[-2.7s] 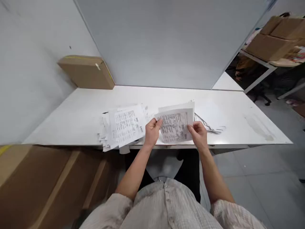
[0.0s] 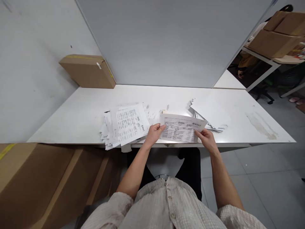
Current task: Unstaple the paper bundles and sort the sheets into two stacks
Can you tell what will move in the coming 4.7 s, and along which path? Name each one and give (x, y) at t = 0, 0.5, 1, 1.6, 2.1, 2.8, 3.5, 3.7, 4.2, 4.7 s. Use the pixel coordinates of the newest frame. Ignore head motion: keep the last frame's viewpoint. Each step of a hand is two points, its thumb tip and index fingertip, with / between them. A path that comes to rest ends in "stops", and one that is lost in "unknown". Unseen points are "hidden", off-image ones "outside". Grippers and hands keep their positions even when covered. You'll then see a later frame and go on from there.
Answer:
printed paper bundle: (181, 129) (182, 129) (182, 130) (185, 133) (188, 140) (181, 132) (179, 136) (179, 136) (183, 127) (165, 126)
left hand: (166, 126)/(166, 128) (167, 126)/(166, 130) (167, 127)/(168, 129) (170, 127)/(170, 129) (165, 127)/(167, 123) (159, 125)/(165, 117) (161, 125)/(166, 119) (161, 126)/(166, 120) (162, 126)/(164, 118) (160, 128)/(163, 117)
right hand: (196, 132)/(194, 128) (197, 133)/(195, 129) (198, 133)/(196, 129) (199, 138)/(194, 133) (195, 150)/(194, 151) (184, 141)/(183, 142) (179, 146)/(179, 142) (179, 146)/(179, 142) (181, 140)/(180, 143) unknown

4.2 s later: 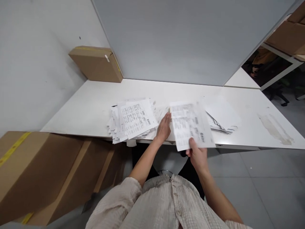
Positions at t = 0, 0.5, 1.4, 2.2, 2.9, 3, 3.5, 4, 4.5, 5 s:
printed paper bundle: (191, 125) (172, 123) (138, 120) stops
printed paper bundle: hidden hidden (223, 106) (181, 128) (182, 128) (180, 128) (174, 129) (180, 127) (179, 127) (173, 132)
half-printed paper sheet: hidden hidden hidden (219, 110) (218, 105) (215, 111) (194, 122) hidden hidden hidden
half-printed paper sheet: hidden hidden hidden hidden hidden hidden hidden (214, 107) (222, 104) (188, 126)
left hand: (168, 123)/(172, 115) (166, 125)/(170, 114) (169, 122)/(170, 114) (176, 124)/(177, 123) (175, 125)/(177, 123) (175, 124)/(177, 123) (172, 122)/(175, 122) stops

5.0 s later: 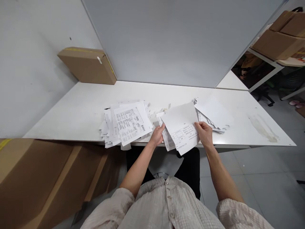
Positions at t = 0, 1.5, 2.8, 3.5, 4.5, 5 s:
printed paper bundle: (168, 134) (175, 130) (187, 129) (187, 127) (183, 126) (186, 124)
left hand: (166, 123)/(169, 124) (166, 123)/(170, 123) (171, 129)/(168, 121) (167, 124)/(168, 123) (165, 125)/(167, 123) (166, 122)/(168, 121)
right hand: (196, 123)/(195, 127) (229, 107)/(225, 109) (198, 124)/(195, 121) (202, 130)/(200, 129) (199, 126)/(198, 128) (201, 127)/(199, 124)

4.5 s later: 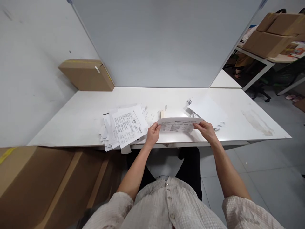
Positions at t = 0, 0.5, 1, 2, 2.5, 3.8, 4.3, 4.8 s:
printed paper bundle: (179, 125) (180, 123) (181, 126) (181, 147) (176, 138) (156, 122) (124, 124) (124, 124)
left hand: (161, 125)/(163, 124) (162, 122)/(164, 122) (163, 125)/(165, 125) (169, 129)/(171, 131) (157, 126)/(160, 117) unknown
right hand: (194, 124)/(193, 126) (196, 125)/(194, 122) (196, 127)/(195, 124) (189, 143)/(187, 136) (184, 138)/(186, 129) (172, 121)/(176, 107) (140, 121)/(143, 112) (158, 117)/(158, 111)

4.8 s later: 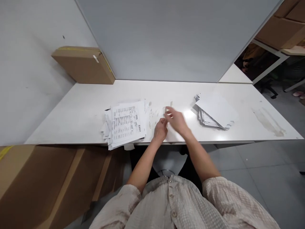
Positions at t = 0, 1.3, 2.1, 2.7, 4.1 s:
printed paper bundle: hidden (178, 129) (173, 126) (175, 127) (182, 124)
left hand: (165, 125)/(170, 117) (170, 125)/(171, 125) (167, 123)/(169, 123) (164, 123)/(168, 121) (166, 123)/(168, 124)
right hand: (165, 115)/(164, 108) (207, 112)/(208, 110) (224, 113)/(218, 116) (186, 121)/(187, 120) (194, 122)/(193, 122)

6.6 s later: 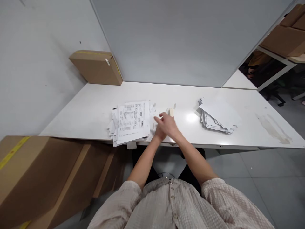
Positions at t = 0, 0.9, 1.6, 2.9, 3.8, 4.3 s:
printed paper bundle: hidden (203, 116) (181, 131) (181, 130) (185, 128) (187, 127)
right hand: (157, 116)/(160, 117) (218, 117)/(214, 121) (212, 113)/(215, 112) (195, 125)/(193, 127) (200, 126)/(201, 129) (202, 126)/(203, 129)

